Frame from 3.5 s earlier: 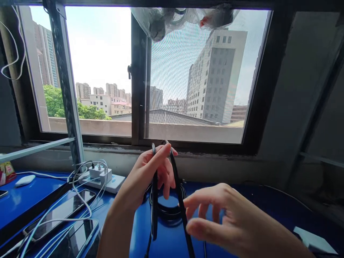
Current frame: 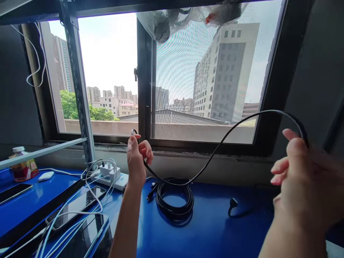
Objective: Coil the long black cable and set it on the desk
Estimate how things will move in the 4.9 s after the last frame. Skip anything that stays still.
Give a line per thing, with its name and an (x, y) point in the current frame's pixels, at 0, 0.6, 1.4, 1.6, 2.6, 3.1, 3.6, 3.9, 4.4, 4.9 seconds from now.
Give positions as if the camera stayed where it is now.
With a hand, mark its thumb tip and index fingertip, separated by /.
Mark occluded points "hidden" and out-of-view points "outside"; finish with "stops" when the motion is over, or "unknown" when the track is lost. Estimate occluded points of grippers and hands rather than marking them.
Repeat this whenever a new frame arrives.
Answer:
long black cable: (212, 156) (202, 178) (186, 185) (199, 178) (183, 161) (239, 169) (236, 150) (195, 137) (182, 158) (174, 167)
left hand: (140, 127)/(142, 137) (196, 148)/(189, 155) (159, 148)/(175, 151) (171, 160)/(169, 139) (151, 141)/(138, 162) (198, 173)/(192, 203) (190, 155)/(194, 166) (167, 137)/(168, 141) (164, 139)/(161, 144) (163, 148)/(160, 142)
right hand: (281, 135)/(269, 145) (206, 172)/(208, 137) (218, 165)/(217, 146) (235, 153)/(236, 137) (207, 141)/(200, 139) unknown

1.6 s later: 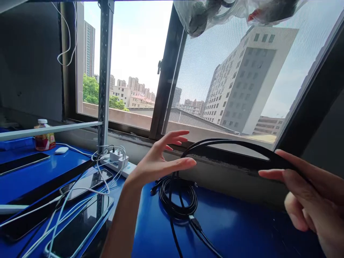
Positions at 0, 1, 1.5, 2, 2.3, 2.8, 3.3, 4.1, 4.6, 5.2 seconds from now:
long black cable: (220, 183) (207, 162) (264, 183) (264, 162) (222, 140) (202, 159) (194, 166) (199, 157) (210, 155) (209, 143)
left hand: (196, 159)/(193, 137) (175, 135)/(157, 154) (213, 177)/(204, 206) (209, 157)/(209, 169) (190, 134)/(186, 138) (188, 136)/(181, 140) (186, 144)/(183, 138) (182, 131)/(167, 154) (190, 151)/(181, 170) (205, 160)/(208, 171)
right hand: (276, 165)/(274, 148) (244, 146)/(227, 143) unknown

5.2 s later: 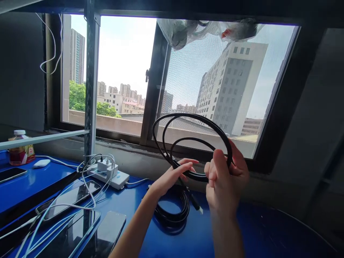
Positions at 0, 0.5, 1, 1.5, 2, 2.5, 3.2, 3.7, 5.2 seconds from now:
long black cable: (193, 147) (180, 152) (173, 165) (175, 165) (175, 172) (180, 172) (181, 174) (177, 179) (172, 197)
left hand: (191, 164)/(196, 174) (162, 156)/(161, 154) (164, 150)/(164, 157) (160, 134)/(158, 159) (167, 142)/(157, 160) (166, 138)/(161, 143) (178, 142)/(174, 155) (170, 148)/(169, 152) (162, 185)/(157, 177)
right hand: (213, 147)/(215, 141) (188, 152)/(210, 130) (187, 151)/(187, 139) (191, 148)/(189, 143) (187, 151)/(187, 140) (195, 148)/(192, 145) (192, 148)/(189, 144) (186, 150)/(185, 149) (177, 181)/(178, 181)

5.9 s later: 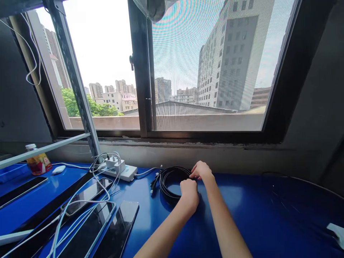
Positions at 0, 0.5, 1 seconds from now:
left hand: (197, 193)/(198, 190) (196, 192)/(194, 191) (179, 181)/(183, 187)

